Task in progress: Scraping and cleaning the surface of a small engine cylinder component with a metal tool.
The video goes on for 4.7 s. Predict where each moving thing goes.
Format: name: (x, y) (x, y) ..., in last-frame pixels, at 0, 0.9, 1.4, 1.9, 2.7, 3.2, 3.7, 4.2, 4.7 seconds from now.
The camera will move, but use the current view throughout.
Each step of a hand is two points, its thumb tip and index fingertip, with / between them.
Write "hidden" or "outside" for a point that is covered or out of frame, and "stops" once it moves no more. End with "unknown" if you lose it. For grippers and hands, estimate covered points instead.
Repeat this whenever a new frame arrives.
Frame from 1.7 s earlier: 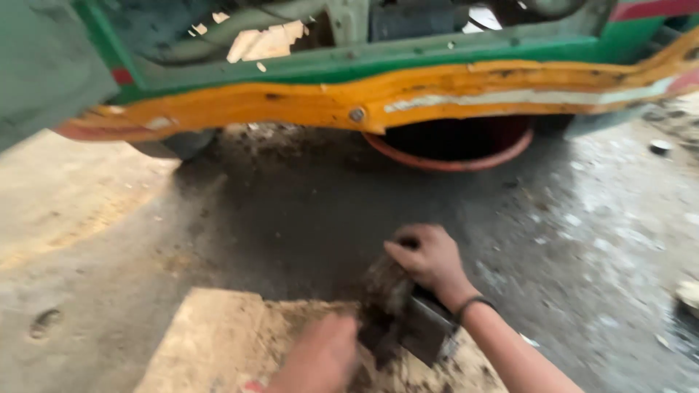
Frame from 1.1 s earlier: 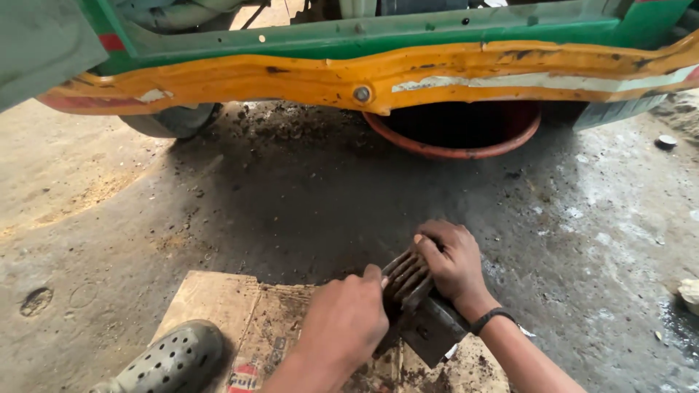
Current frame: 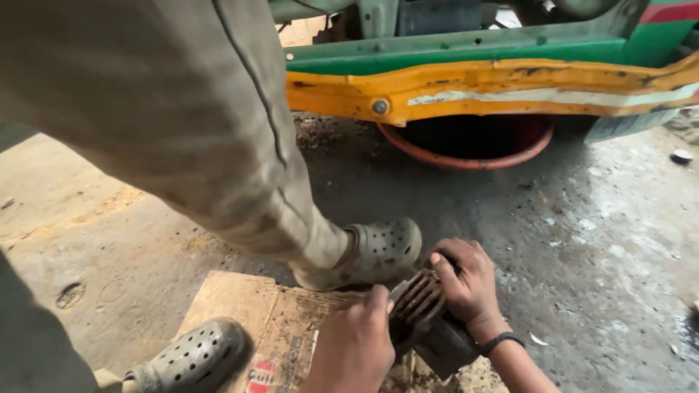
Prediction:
finned engine cylinder head: (428, 317) (421, 315) (423, 322) (422, 321) (417, 324) (410, 329) (408, 337) (409, 331) (405, 327)
flat metal scraper blade: (393, 297) (383, 295) (360, 331) (399, 298) hidden hidden hidden hidden hidden
left hand: (380, 316)/(376, 296) (377, 309)/(370, 313) (364, 329)/(360, 314) (393, 317)/(383, 314) (386, 341)/(379, 313) (375, 360)/(371, 328) (350, 385)/(351, 363) (381, 363)/(372, 337) outside/(337, 366)
right hand: (434, 257)/(434, 258) (430, 252)/(432, 252) (435, 259)/(433, 263) (430, 274)/(426, 274) (425, 278)/(421, 275) (426, 278)/(420, 275) (428, 278)/(422, 274) (423, 278)/(417, 274) (431, 274)/(425, 272)

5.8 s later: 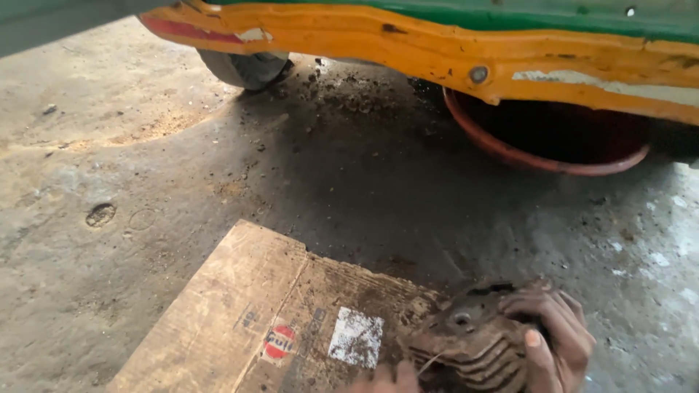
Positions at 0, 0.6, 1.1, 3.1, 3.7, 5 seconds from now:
finned engine cylinder head: (476, 347) (476, 344) (474, 331) (503, 353) (515, 346) (494, 345)
left hand: outside/(408, 374) (458, 379)/(446, 347) outside unknown
right hand: (526, 330)/(512, 309) (517, 326)/(509, 304) (525, 289)/(511, 284) (532, 296)/(526, 293) (533, 296)/(529, 292) (530, 287)/(522, 284)

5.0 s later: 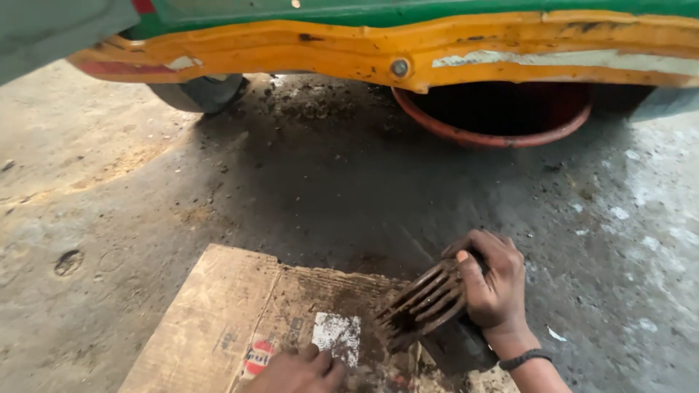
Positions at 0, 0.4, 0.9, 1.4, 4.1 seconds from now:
finned engine cylinder head: (435, 312) (441, 304) (454, 305) (444, 307) (450, 298)
flat metal scraper blade: hidden (397, 295) (431, 255) (438, 212) (316, 331)
left hand: (330, 376)/(333, 353) (349, 306)/(385, 287) (421, 260)/(423, 260) (435, 237)/(435, 233) (286, 327)/(321, 323)
right hand: (459, 254)/(456, 252) (466, 237)/(470, 244) (464, 240)/(465, 244) (461, 240)/(466, 244) (482, 234)/(466, 242)

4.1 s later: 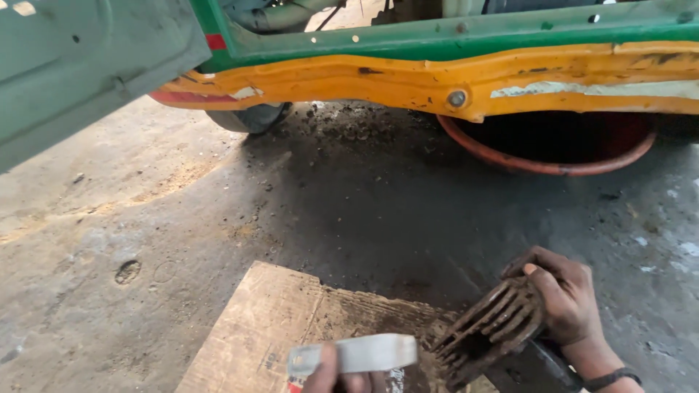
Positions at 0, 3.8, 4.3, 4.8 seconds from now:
finned engine cylinder head: (497, 332) (453, 351) (458, 348) (463, 356)
right hand: (532, 268)/(514, 274) (489, 341)/(494, 333) (496, 337)/(503, 327) (498, 332)/(507, 328)

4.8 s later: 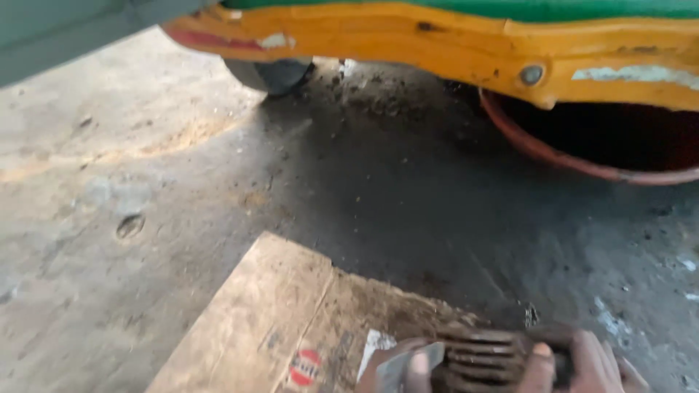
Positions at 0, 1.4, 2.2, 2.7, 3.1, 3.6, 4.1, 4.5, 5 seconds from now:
finned engine cylinder head: (489, 360) (483, 356) (495, 361) (511, 369) (508, 380) (527, 391) (522, 376) (507, 375) (481, 388)
flat metal scraper blade: hidden (390, 332) (449, 306) (560, 301) (538, 323) (592, 331) (568, 256) (413, 323) (354, 367)
right hand: (535, 339)/(542, 335) (541, 340)/(538, 335) (544, 333)/(539, 323) (554, 335)/(553, 330) (554, 340)/(544, 332) (561, 340)/(554, 335) (565, 341)/(552, 333) (563, 345)/(547, 332) outside/(519, 353)

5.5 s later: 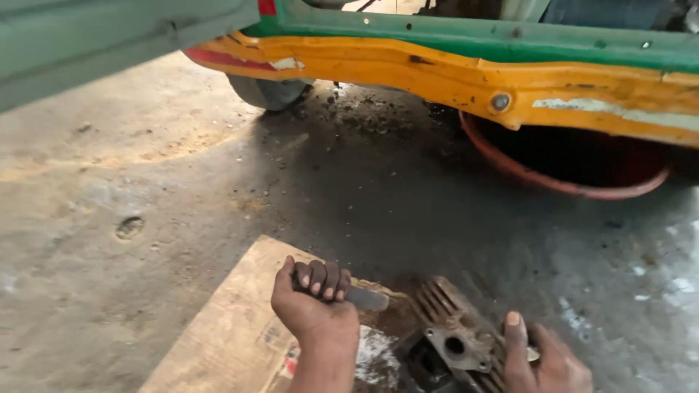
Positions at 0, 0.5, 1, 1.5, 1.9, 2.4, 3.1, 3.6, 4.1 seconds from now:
finned engine cylinder head: (453, 343) (462, 345) (463, 350) (458, 344) (454, 343) (472, 350) (460, 346) (445, 338) (463, 347)
flat metal scraper blade: (344, 291) (408, 277) (354, 244) (412, 283) (387, 251) (437, 281) (410, 274) (396, 280) (402, 281)
left hand: (289, 261)/(303, 286) (361, 218)/(362, 239) (345, 201)/(349, 222) (370, 212)/(371, 232) (347, 193)/(364, 218) (377, 200)/(391, 229) (377, 201)/(385, 233) (393, 255)/(399, 264) (398, 279)/(397, 272)
right hand: (511, 319)/(518, 325) (526, 338)/(527, 328) (534, 340)/(540, 336) (526, 334)/(521, 334) (527, 338)/(531, 336) (528, 343)/(527, 340) (538, 348)/(540, 345) (518, 332)/(518, 328) (532, 333)/(537, 336)

